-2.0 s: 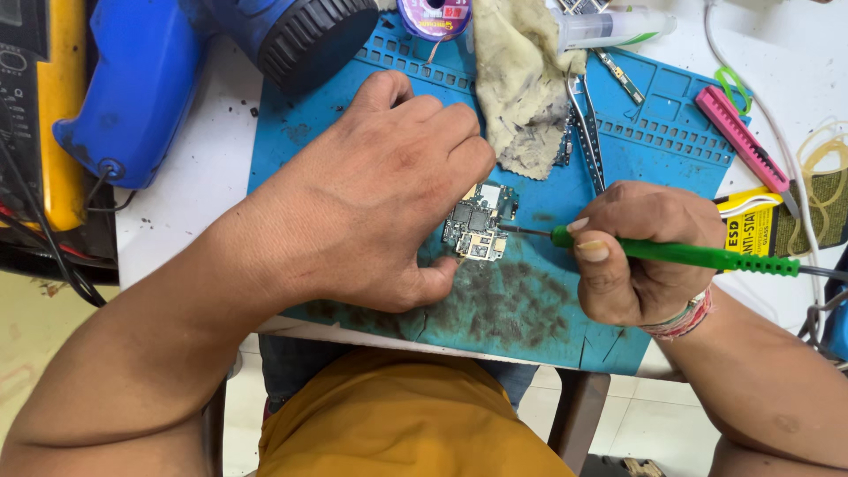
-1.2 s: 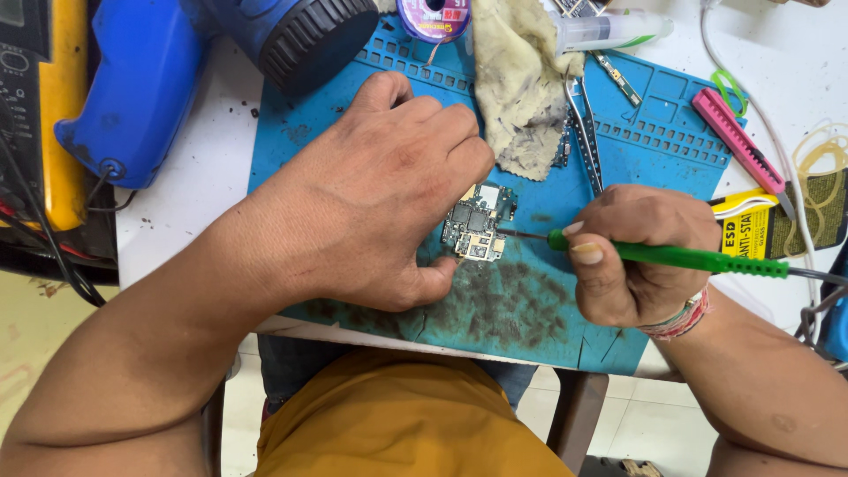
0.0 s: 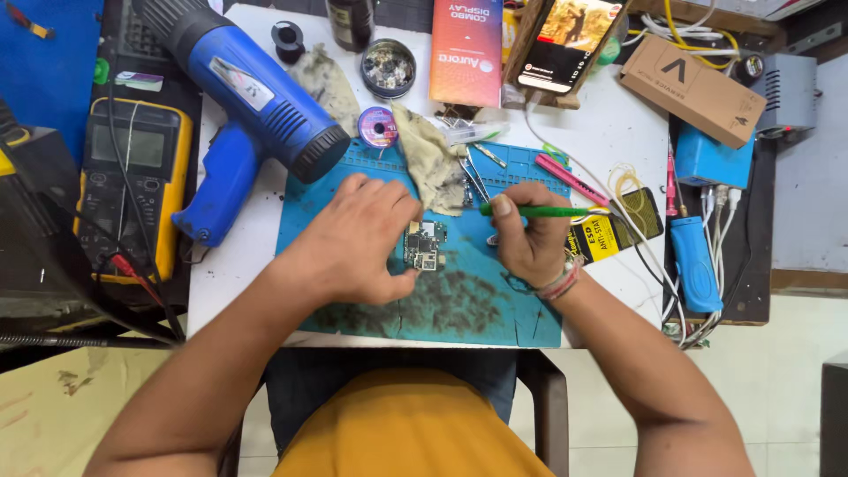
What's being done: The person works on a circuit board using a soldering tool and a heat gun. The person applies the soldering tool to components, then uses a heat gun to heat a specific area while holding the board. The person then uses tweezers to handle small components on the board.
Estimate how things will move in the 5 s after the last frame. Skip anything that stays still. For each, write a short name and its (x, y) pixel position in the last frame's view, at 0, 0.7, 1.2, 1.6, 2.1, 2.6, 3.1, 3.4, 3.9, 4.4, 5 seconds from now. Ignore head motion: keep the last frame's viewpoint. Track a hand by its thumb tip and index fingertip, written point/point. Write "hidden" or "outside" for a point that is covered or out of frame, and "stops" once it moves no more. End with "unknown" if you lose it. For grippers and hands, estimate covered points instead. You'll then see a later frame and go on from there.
green soldering iron: (533, 211) (506, 278) (498, 286) (494, 287) (493, 286) (493, 287) (494, 287) (493, 288) (492, 287) (498, 293) (492, 288)
small circuit board: (423, 245) (429, 230) (430, 219) stops
left hand: (413, 278)/(413, 219) (425, 264)/(415, 208) (426, 265)/(424, 228) stops
right hand: (500, 198)/(499, 204) (479, 255)/(483, 244) (470, 257)/(480, 255) (467, 258)/(475, 256) (465, 257)/(474, 258) (466, 260)/(475, 257) (467, 259)/(476, 260) (466, 259)/(474, 258) (465, 259)/(473, 258) (471, 261)/(481, 264) (465, 259)/(474, 260)

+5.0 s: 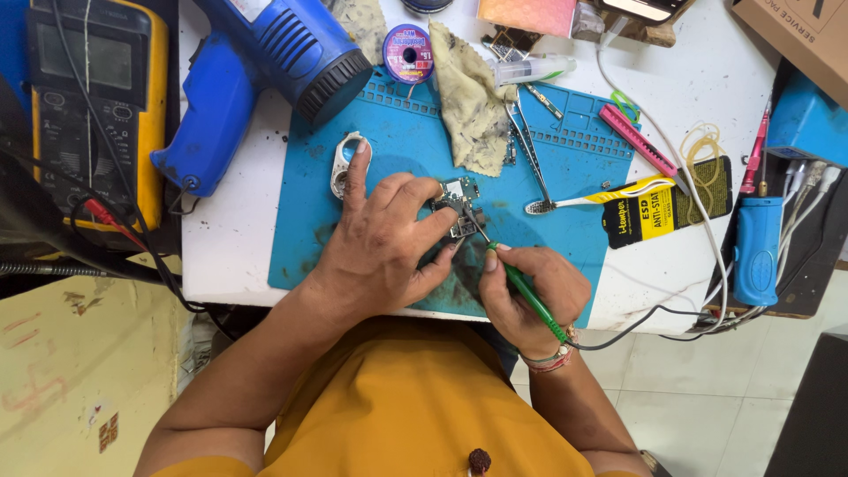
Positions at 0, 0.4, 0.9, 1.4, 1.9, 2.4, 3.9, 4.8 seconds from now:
green soldering iron: (523, 288) (523, 289) (529, 295) (546, 289) (559, 290) (565, 293) (527, 287) (527, 287)
left hand: (449, 253)/(450, 216) (448, 253)/(449, 216) (450, 256)/(451, 214) (441, 257)/(438, 194) (443, 261)/(446, 193) (456, 258)/(440, 195) stops
right hand: (493, 252)/(505, 254) (492, 250)/(504, 253) (500, 256)/(511, 259) (521, 253)/(534, 249) (533, 259)/(551, 253) (538, 262)/(556, 256) (494, 258)/(505, 261) (494, 258)/(506, 262)

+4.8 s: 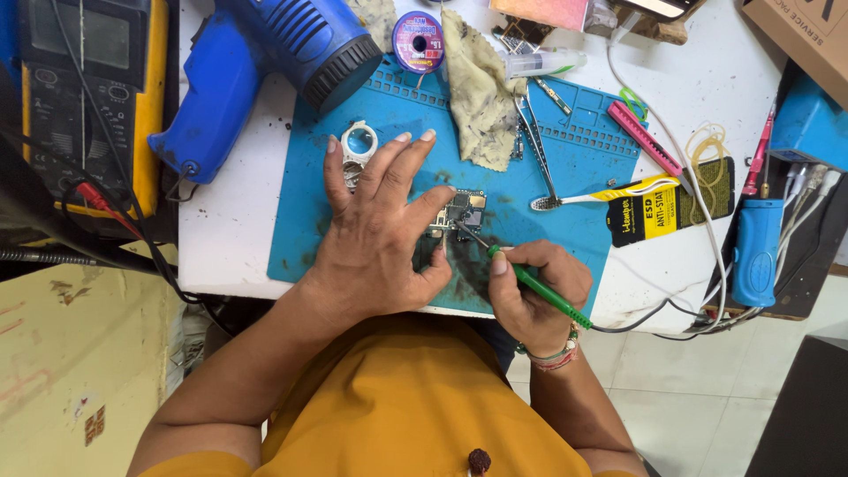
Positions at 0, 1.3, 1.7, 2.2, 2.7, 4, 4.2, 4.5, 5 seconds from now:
green soldering iron: (533, 282) (555, 284) (567, 253) (574, 281) (546, 282) (539, 276) stops
right hand: (500, 253)/(512, 257) (521, 252)/(531, 251) (544, 227)/(554, 221) (543, 256)/(546, 247) (512, 255)/(518, 252) (505, 249)/(512, 249) stops

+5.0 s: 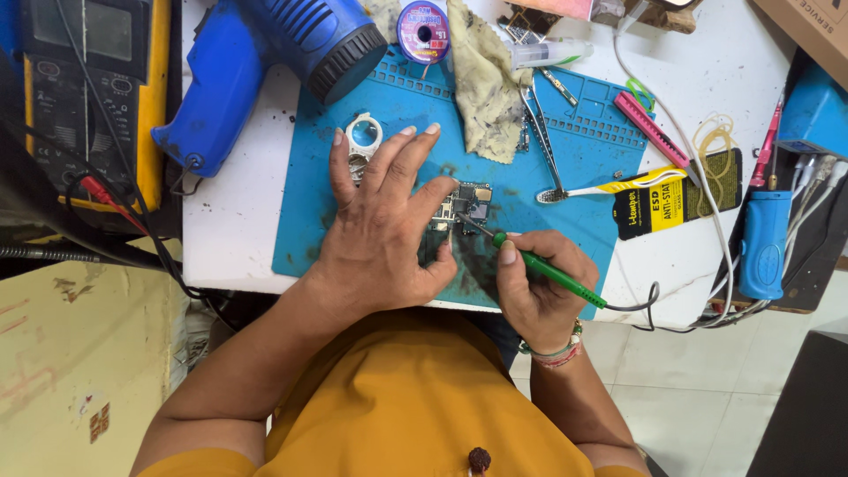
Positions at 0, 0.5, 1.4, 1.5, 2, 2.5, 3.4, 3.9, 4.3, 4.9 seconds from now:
green soldering iron: (543, 266) (544, 266) (543, 268) (542, 269) (541, 267) (543, 267) (545, 268) (541, 269) (560, 268) (576, 262)
right hand: (510, 240)/(515, 240) (511, 240)/(516, 241) (510, 240)/(516, 243) (510, 242)/(516, 242) (509, 242)/(515, 243) (512, 241)/(517, 243) (511, 240)/(517, 242) (511, 242)/(516, 242) (529, 242)/(533, 235) (553, 229)/(557, 221)

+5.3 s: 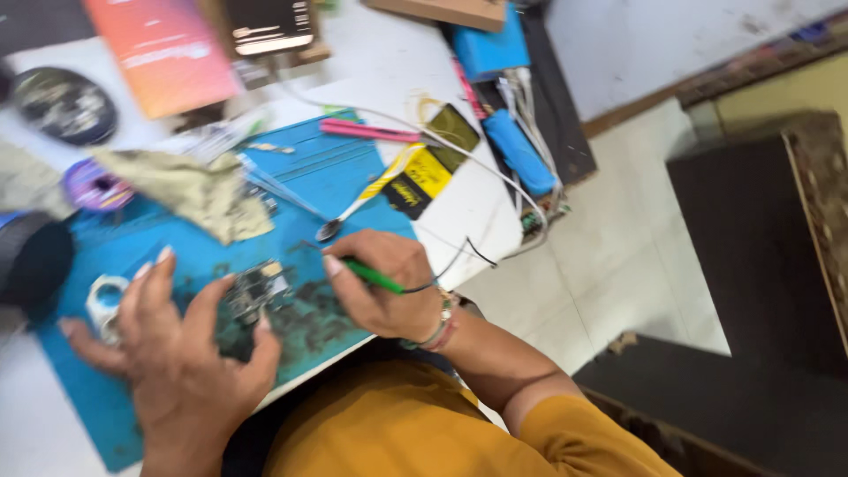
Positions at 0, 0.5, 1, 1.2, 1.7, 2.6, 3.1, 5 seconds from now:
green soldering iron: (360, 270) (376, 265) (368, 288) (366, 301) (353, 310) (349, 309) (418, 255) hidden
left hand: (264, 326)/(228, 288) (285, 317)/(225, 274) (266, 327)/(220, 279) (279, 324)/(214, 302) (275, 325)/(222, 297) (275, 326)/(222, 298) (293, 320)/(222, 292) (268, 322)/(234, 282)
right hand: (332, 262)/(334, 255) (339, 254)/(335, 235) (333, 281)/(337, 268) (329, 294)/(336, 285) (316, 304)/(322, 293) (315, 302)/(319, 295) (393, 249)/(401, 240) unknown

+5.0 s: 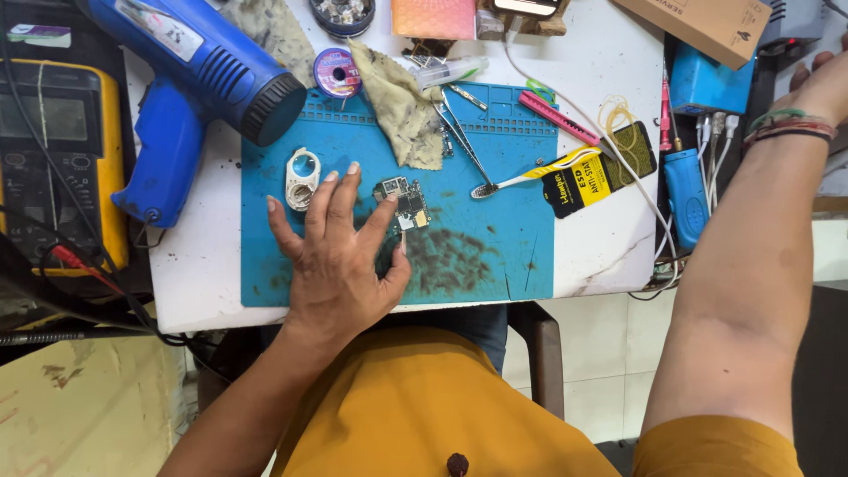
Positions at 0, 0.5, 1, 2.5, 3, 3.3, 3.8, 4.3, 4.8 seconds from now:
black and yellow hot air gun: hidden hidden hidden (306, 319) (258, 349) (224, 359) (299, 147) (310, 145) (312, 144)
metal tweezers: (462, 138) (462, 138) (462, 138) (314, 284) (253, 324) (458, 284) (478, 207) (476, 194) (468, 201)
left hand: (402, 250)/(390, 204) (398, 247)/(387, 200) (391, 254)/(381, 202) (286, 379)/(253, 337) (290, 402)/(269, 338) (204, 405)/(217, 330) (355, 96)/(340, 132) (373, 120)/(358, 151) (379, 121)/(359, 152)

